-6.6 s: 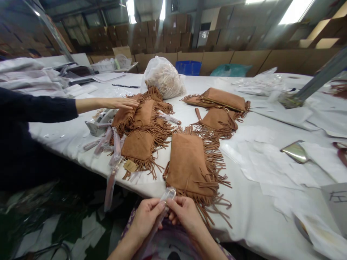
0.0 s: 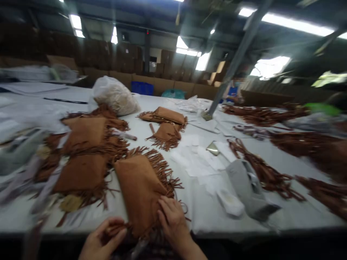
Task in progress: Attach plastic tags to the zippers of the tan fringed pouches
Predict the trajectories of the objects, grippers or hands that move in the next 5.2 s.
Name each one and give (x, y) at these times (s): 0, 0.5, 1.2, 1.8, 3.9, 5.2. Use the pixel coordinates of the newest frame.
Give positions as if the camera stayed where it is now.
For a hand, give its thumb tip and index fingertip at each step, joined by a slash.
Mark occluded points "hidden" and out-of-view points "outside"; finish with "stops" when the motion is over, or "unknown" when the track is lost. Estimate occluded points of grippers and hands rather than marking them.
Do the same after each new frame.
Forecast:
tan fringed pouch with plastic-wrapped strap: (141, 191) (140, 190) (135, 182) (139, 181) hidden (132, 180)
small translucent white tag: hidden hidden hidden hidden (205, 168) (151, 183)
right hand: (160, 213)/(157, 202) (158, 206)/(157, 194) (153, 192)/(153, 183) (145, 211)/(139, 211) (210, 161)/(213, 164) (154, 183)/(155, 190)

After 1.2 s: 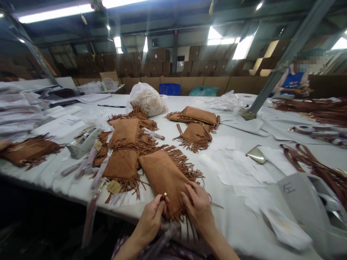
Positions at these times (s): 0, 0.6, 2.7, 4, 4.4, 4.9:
small translucent white tag: hidden hidden (248, 178) (181, 183) (187, 183) (190, 187)
left hand: (165, 198)/(169, 202) (172, 211)/(179, 210) unknown
right hand: (182, 192)/(183, 183) (176, 209)/(169, 206) (256, 170)/(260, 174) (185, 183)/(185, 191) (182, 185)/(185, 189) (184, 191)/(182, 193)

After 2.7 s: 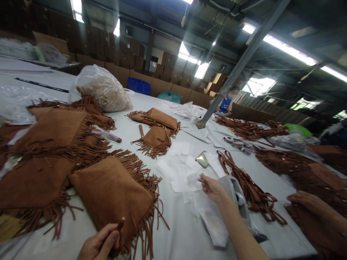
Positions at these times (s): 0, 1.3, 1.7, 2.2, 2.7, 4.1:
small translucent white tag: (194, 181) (128, 199) (134, 199) (137, 204) (130, 211) (132, 209)
right hand: (201, 173)/(203, 177) (131, 200)/(131, 208) (128, 203)/(131, 206) (127, 212)/(127, 212) (121, 217)/(120, 227) (120, 219)/(123, 234)

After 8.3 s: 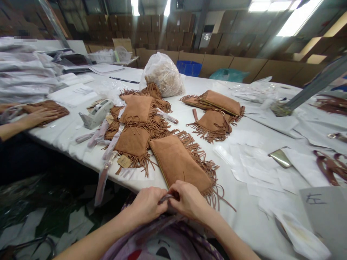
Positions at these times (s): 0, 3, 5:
small translucent white tag: (167, 198) (167, 203) (168, 205)
left hand: (164, 200)/(163, 204) (169, 201)/(164, 212) (169, 195)/(166, 202)

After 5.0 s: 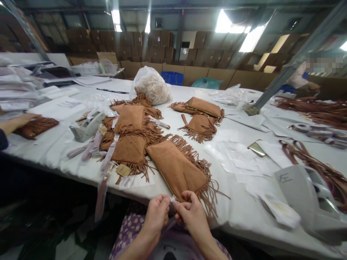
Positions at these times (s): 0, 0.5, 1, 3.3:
tan fringed pouch with plastic-wrapped strap: (176, 169) (177, 170) (177, 169) (142, 116)
left hand: (171, 194)/(170, 201) (167, 199)/(170, 202) (165, 193)/(168, 198) (171, 115)/(168, 115)
right hand: (173, 199)/(177, 198) (176, 202)/(174, 200) (170, 198)/(169, 199) unknown

